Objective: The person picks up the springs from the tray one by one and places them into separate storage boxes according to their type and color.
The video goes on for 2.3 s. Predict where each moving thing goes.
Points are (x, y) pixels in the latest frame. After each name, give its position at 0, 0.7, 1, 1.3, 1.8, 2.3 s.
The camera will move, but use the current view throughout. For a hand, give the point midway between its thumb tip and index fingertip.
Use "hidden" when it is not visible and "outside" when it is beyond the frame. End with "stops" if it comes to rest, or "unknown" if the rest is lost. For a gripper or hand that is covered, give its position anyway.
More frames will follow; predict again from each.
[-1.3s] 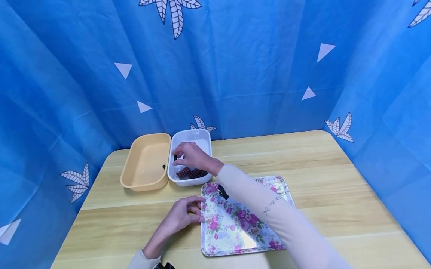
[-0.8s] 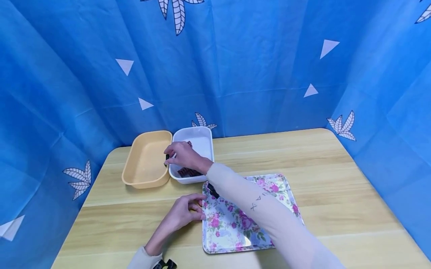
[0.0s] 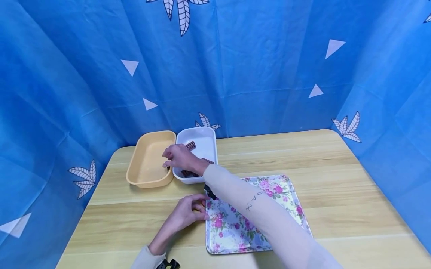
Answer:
small dark green spring: (161, 166) (151, 176) stops
left hand: (207, 209) (206, 208) (206, 209) (204, 206) (199, 195) unknown
right hand: (160, 161) (161, 162) (167, 161) (172, 160) (189, 156) unknown

